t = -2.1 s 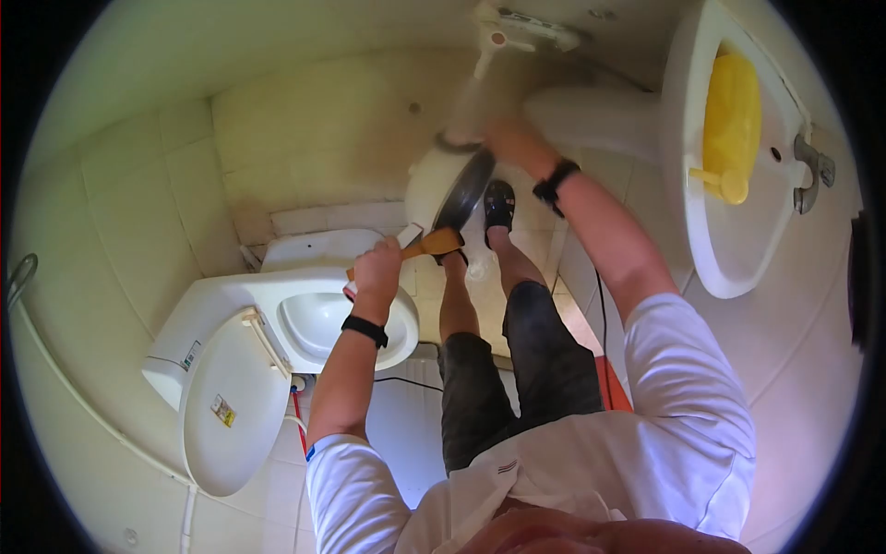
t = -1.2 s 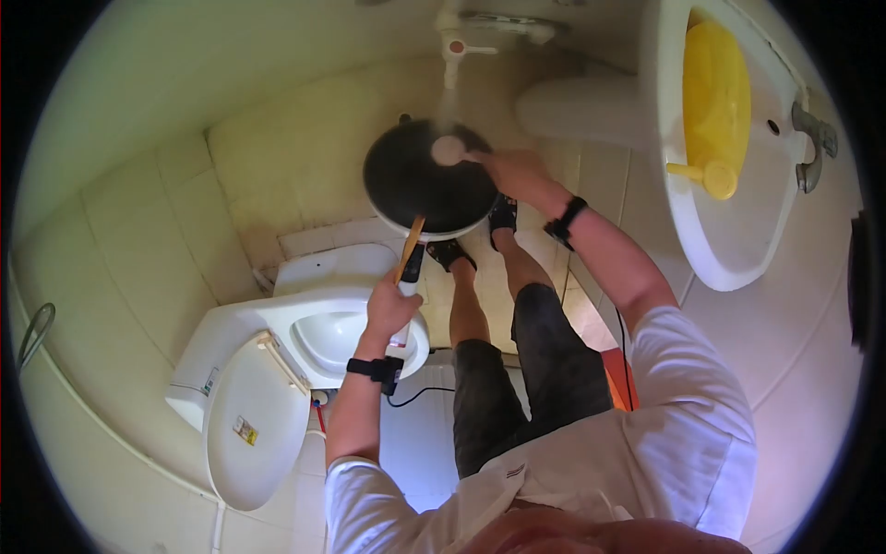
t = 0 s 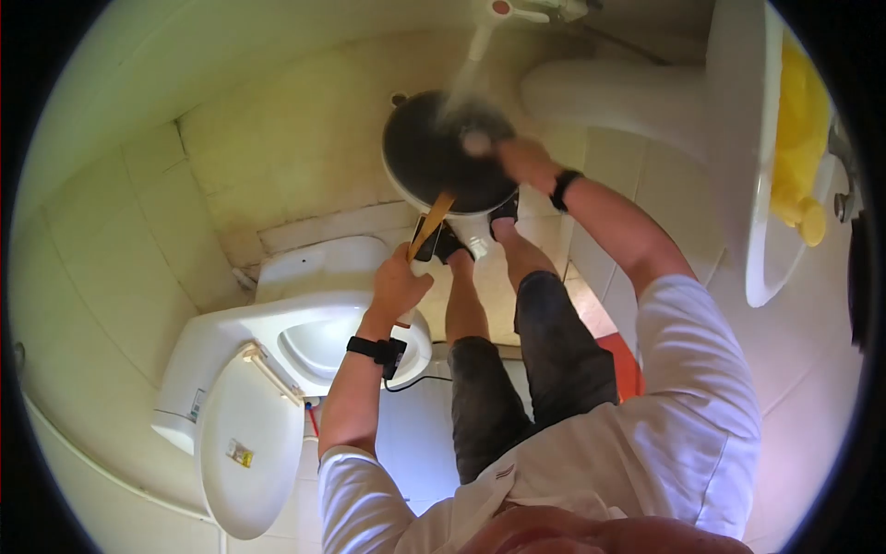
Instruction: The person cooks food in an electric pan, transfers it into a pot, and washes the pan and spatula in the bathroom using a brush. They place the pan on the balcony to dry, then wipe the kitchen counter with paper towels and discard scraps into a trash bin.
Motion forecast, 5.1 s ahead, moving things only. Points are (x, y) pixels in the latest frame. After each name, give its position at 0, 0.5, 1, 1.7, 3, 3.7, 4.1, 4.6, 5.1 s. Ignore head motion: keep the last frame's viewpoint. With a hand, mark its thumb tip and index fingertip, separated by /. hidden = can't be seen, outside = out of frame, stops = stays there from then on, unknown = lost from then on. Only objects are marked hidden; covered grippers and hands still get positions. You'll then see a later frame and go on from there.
white electric pan: (448, 154) (454, 152) (452, 150) (450, 150) (449, 150) (418, 118) (437, 97) (431, 154) (312, 230)
wooden spatula: (428, 229) (441, 228) (444, 220) (444, 222) (443, 217) (423, 165) (441, 143) (426, 251) (349, 339)
pink dish brush: (482, 144) (434, 156) (422, 156) (425, 153) (423, 150) (500, 119) (529, 134) (525, 15) (494, 21)
white tap handle with red dot: (514, 11) (514, 11) (514, 11) (514, 11) (514, 11) (514, 11) (514, 11) outside hidden
left hand: (424, 277)/(412, 249) (435, 273)/(421, 247) (440, 267)/(423, 241) (435, 260)/(419, 241) (439, 257)/(419, 232) (439, 212)/(422, 204) (464, 191)/(442, 185) (431, 308)/(411, 279) (317, 397)/(290, 344)
right hand: (494, 158)/(497, 159) (467, 162)/(452, 159) (450, 173)/(432, 171) (453, 166)/(436, 161) (447, 158)/(439, 158) (516, 142)/(517, 139) (543, 168)/(542, 162) (560, 76)/(563, 32) (523, 95)/(520, 57)

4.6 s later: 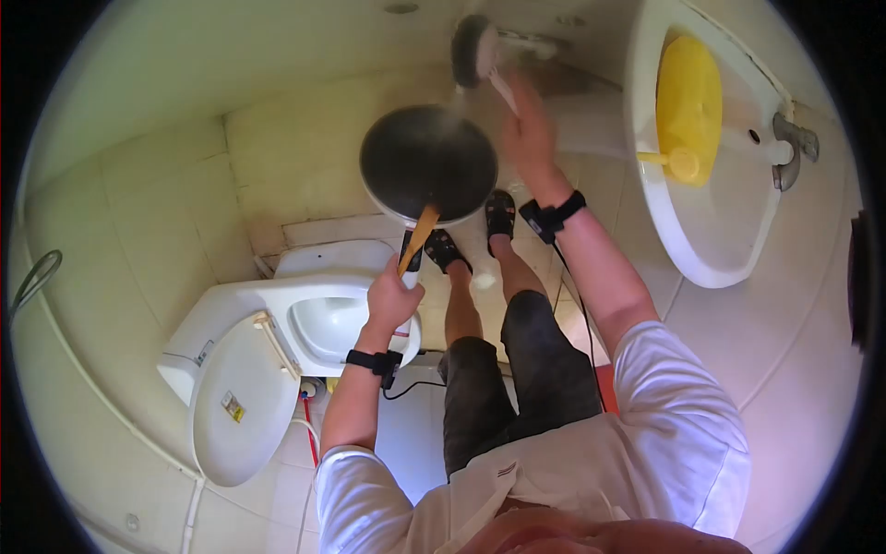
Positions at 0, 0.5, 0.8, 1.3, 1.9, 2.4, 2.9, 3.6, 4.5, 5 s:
white electric pan: (428, 166) (332, 206) (257, 246) (274, 295) (582, 467) (605, 495) (635, 468) (766, 337) (789, 368) hidden
wooden spatula: (417, 241) (346, 294) (279, 333) (310, 351) (549, 490) (600, 496) (618, 478) hidden (769, 398) hidden
pink dish brush: (486, 64) (458, 71) (520, 232) (582, 437) (550, 456) (559, 476) (566, 482) (619, 453) (699, 383) (752, 336)
left hand: (416, 286)/(403, 263) (312, 339)/(300, 288) (243, 345)/(237, 299) (262, 364)/(254, 349) (505, 521)/(541, 486) (578, 508)/(596, 489) (618, 478)/(627, 467) (742, 360)/(745, 354) (744, 421)/(760, 400) unknown
right hand: (512, 107)/(511, 74) (478, 120)/(475, 94) (546, 270)/(543, 253) (581, 456)/(581, 447) (535, 465)/(532, 462) (549, 476)/(546, 472) (554, 484)/(552, 479) (611, 457)/(607, 457) (693, 395)/(691, 393) (747, 350)/(744, 349)

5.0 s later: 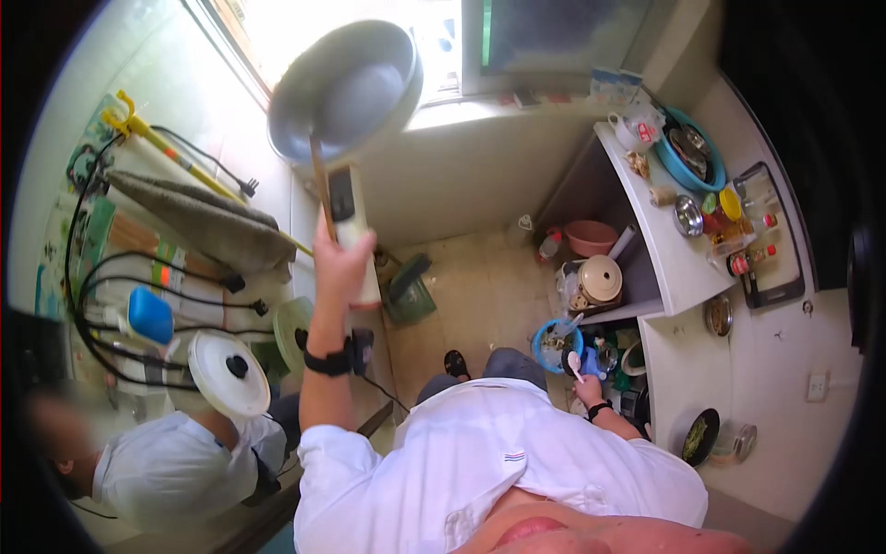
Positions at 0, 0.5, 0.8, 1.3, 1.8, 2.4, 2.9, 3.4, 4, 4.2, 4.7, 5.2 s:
white electric pan: (346, 94) (352, 9) (353, 13) (348, 25) (353, 28) (353, 28) (353, 28) hidden hidden hidden hidden hidden
wooden spatula: (323, 187) (340, 23) (352, 14) (350, 30) (348, 24) hidden hidden hidden hidden hidden hidden hidden
pink dish brush: (574, 366) (580, 313) (581, 292) hidden hidden (570, 287) (687, 363) (745, 353) (750, 333) stops
left hand: (370, 235)/(347, 198) (358, 54)/(350, 55) (372, 35)/(368, 42) (357, 46)/(359, 50) (350, 28)/(342, 23) (378, 26)/(376, 22) (532, 140)/(529, 132) (580, 254)/(578, 245) (581, 330)/(578, 322) (597, 329)/(594, 323) (702, 364)/(700, 356) (710, 318)/(705, 315)
right hand: (577, 383)/(576, 385) (580, 327)/(579, 331) (575, 307)/(575, 313) (561, 273)/(562, 280) (552, 271)/(554, 278) (571, 302)/(573, 306) (697, 381)/(693, 373) (756, 348)/(751, 353) (765, 332)/(759, 332) (763, 341)/(761, 347) (690, 475)/(687, 476) (766, 365)/(762, 364)

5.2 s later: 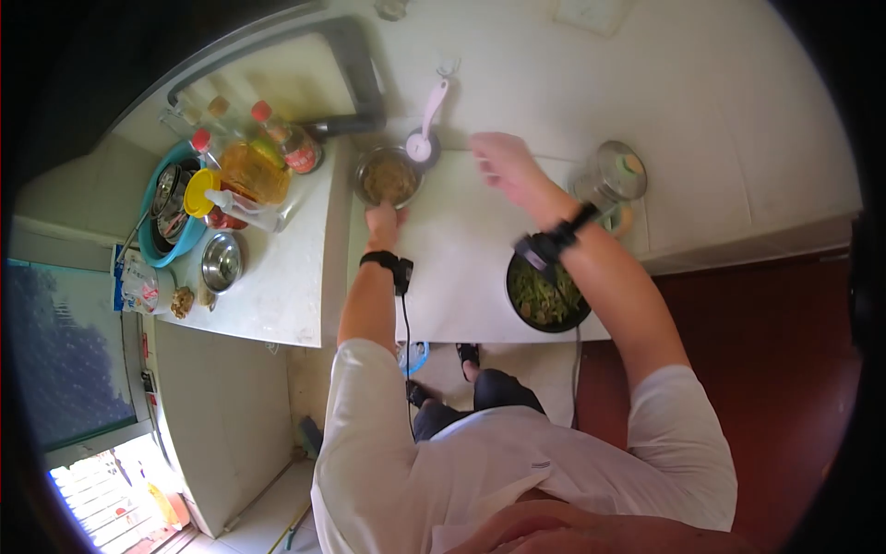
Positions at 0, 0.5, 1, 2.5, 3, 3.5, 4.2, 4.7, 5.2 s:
steel bowl of meat: (388, 179) (393, 223) (268, 282) (266, 274) stops
black pot of green vegetables: (548, 288) (548, 288) (548, 288) (449, 330) (392, 344) (391, 303) (384, 269) stops
white paper towel: hidden hidden hidden hidden hidden (497, 249) (520, 370) (525, 392) (533, 390)
left hand: (387, 196)/(385, 195) (387, 248)/(380, 246) (261, 314)/(265, 311) (413, 357)/(403, 354) (365, 374)/(367, 371) (366, 338)/(367, 338) (518, 399)/(516, 388) (515, 414)/(514, 411) (528, 403)/(521, 397)
right hand: (470, 140)/(470, 143) (431, 114)/(435, 119) (606, 228)/(605, 216) (500, 315)/(503, 306) (412, 271)/(411, 262) (495, 249)/(494, 243) (532, 379)/(532, 373) (546, 400)/(539, 400) (541, 411)/(541, 405)

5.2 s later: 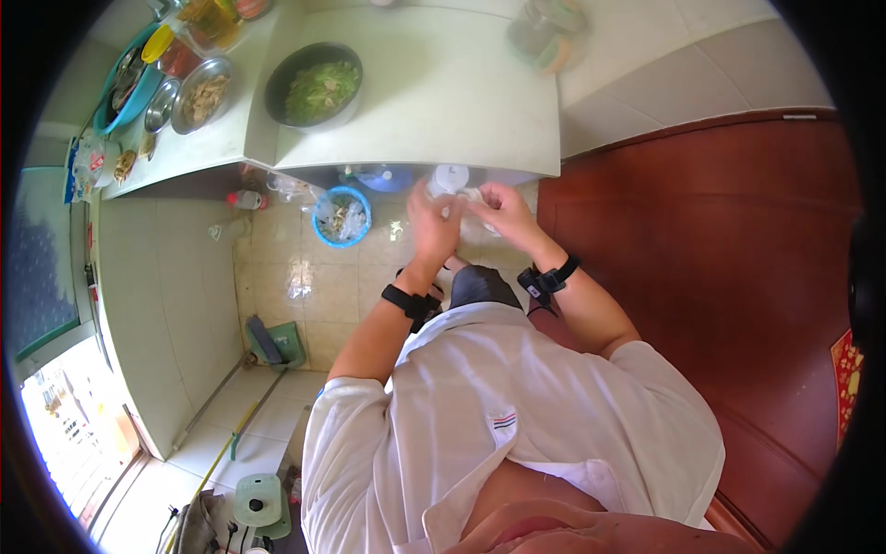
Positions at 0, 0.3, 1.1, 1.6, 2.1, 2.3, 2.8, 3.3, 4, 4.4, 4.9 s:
white paper towel: (468, 202) (500, 192) (550, 158) (488, 107) (447, 114) (452, 113) (357, 127) (352, 175) (431, 49) (356, 129) (440, 76)
blue trash bin with liner: (341, 216) (341, 216) (341, 216) (341, 216) (341, 216) (335, 215) (340, 222) (348, 197) (370, 177) (369, 188) (369, 186)
left hand: (459, 201)/(451, 196) (472, 186)/(475, 195) (497, 128)/(491, 129) (389, 191)/(402, 199) (329, 252)/(324, 262) (336, 241)/(334, 246) (340, 257)/(343, 254) (341, 234)/(343, 230) (359, 231)/(357, 227) stops
right hand: (473, 203)/(473, 202) (518, 180)/(510, 178) (564, 140)/(577, 129) (468, 129)/(491, 109) (456, 126)/(460, 104) (444, 122)/(452, 101) (368, 144)/(368, 124) (363, 178)/(361, 178) (418, 82)/(427, 60) (374, 154)/(360, 137) (446, 68)/(440, 66)

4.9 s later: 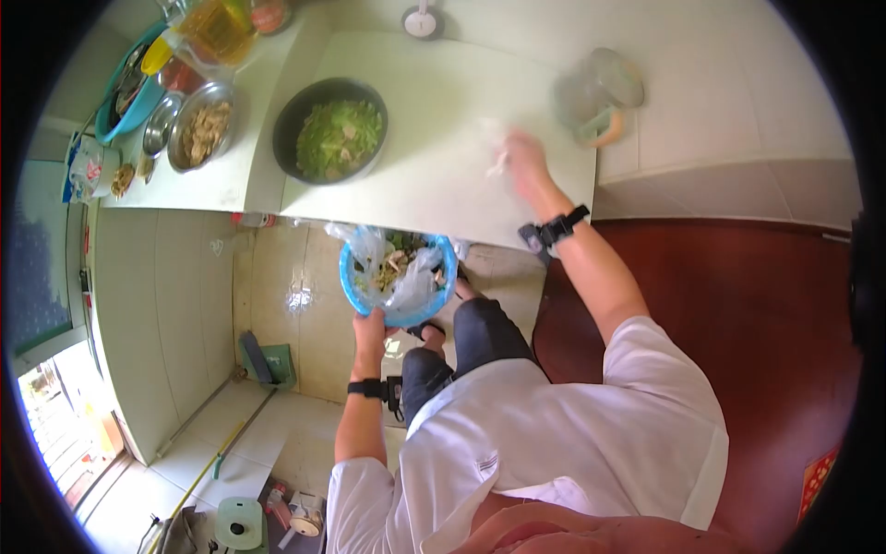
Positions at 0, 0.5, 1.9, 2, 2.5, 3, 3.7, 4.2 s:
black pot of green vegetables: (331, 132) (331, 132) (331, 132) (331, 132) (344, 126) (530, 173) (600, 196) (600, 196)
white paper towel: (498, 152) (459, 72) (458, 149) (456, 140) (475, 143) (475, 143) (475, 143) (515, 99)
blue trash bin with liner: (397, 273) (399, 259) (386, 284) (388, 281) (392, 276) (389, 286) (382, 291) (372, 273)
left hand: (381, 310)/(379, 300) (389, 305)/(386, 298) (380, 321)/(380, 314) (380, 319)/(380, 313) (383, 319)/(381, 312) (378, 320)/(376, 311) (371, 320)/(371, 309) (365, 317)/(365, 310)
right hand: (504, 139)/(496, 133) (455, 94)/(460, 68) (464, 147)/(455, 138) (452, 141)/(451, 131) (375, 143)/(374, 140) (565, 207)/(558, 199) (571, 232)/(577, 209) (513, 95)/(514, 98)

